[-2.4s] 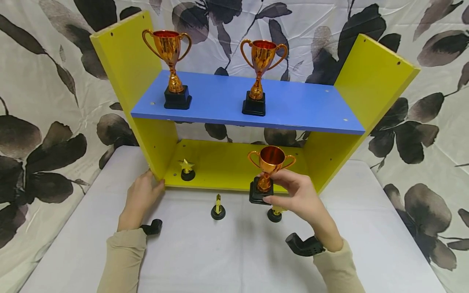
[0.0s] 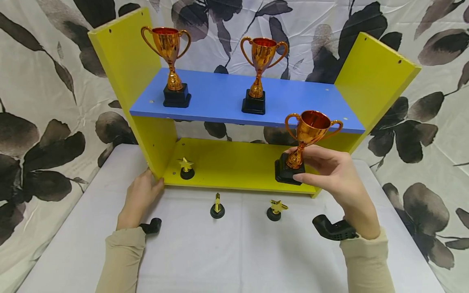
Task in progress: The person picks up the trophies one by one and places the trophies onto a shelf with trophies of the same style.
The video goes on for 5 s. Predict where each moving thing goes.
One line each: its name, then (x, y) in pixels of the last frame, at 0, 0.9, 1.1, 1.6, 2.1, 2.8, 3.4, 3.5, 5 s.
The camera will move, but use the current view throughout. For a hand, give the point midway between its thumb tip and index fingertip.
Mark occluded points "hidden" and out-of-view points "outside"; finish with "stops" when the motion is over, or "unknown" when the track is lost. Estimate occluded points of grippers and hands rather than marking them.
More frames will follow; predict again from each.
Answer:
copper cup trophy with black base: (302, 146) (319, 119) (321, 113) (327, 103) (330, 92) (339, 75) (338, 77) (338, 77) (335, 83)
right hand: (288, 163) (303, 138) (305, 134) (309, 125) (311, 114) (319, 98) (321, 97) (321, 97) (320, 101)

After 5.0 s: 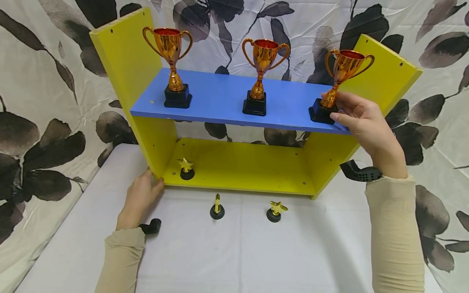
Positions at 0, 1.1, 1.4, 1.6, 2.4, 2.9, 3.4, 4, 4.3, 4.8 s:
right hand: (321, 103) (344, 109) (348, 119) (344, 126) (294, 167) (271, 172) (250, 178) (226, 184) (223, 190) (217, 200)

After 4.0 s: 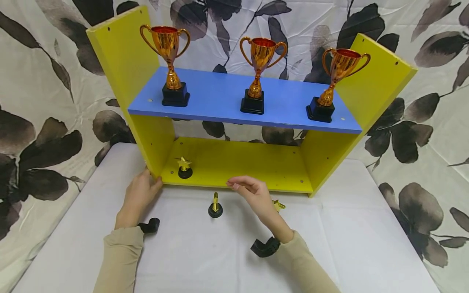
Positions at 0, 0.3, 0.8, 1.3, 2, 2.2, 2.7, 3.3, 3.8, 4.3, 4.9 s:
right hand: (225, 183) (221, 188) (215, 198) (211, 205) (208, 209) (207, 211) (206, 212) (207, 211) (208, 210) (207, 210) (209, 207)

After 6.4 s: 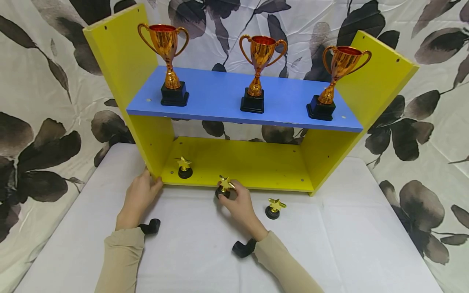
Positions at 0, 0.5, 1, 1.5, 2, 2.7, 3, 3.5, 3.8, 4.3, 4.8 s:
small gold star trophy: (224, 187) (230, 175) (237, 167) stops
right hand: (214, 189) (219, 177) (227, 169) (230, 169) (232, 169) (232, 170) (233, 169) (234, 167) (233, 168) (233, 167) (236, 160)

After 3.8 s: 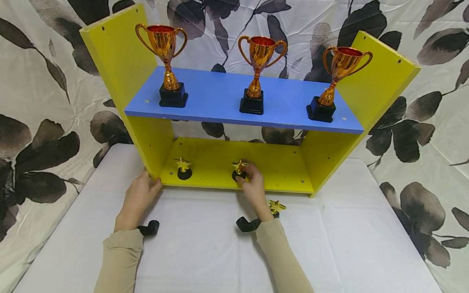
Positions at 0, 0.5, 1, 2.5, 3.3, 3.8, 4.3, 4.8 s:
right hand: (233, 169) (232, 169) (236, 161) (271, 173) (280, 194) (279, 196) (278, 197) (275, 207)

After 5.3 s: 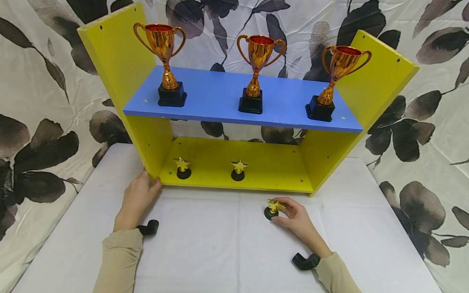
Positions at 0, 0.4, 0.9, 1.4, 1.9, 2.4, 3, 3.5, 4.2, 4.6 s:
small gold star trophy: (273, 209) (273, 209) (273, 209) (274, 208) (274, 207) (276, 204) (277, 195) (281, 183) (288, 176) (293, 174)
right hand: (266, 209) (264, 210) (263, 211) (265, 210) (265, 210) (267, 207) (268, 198) (272, 187) (280, 179) (285, 178)

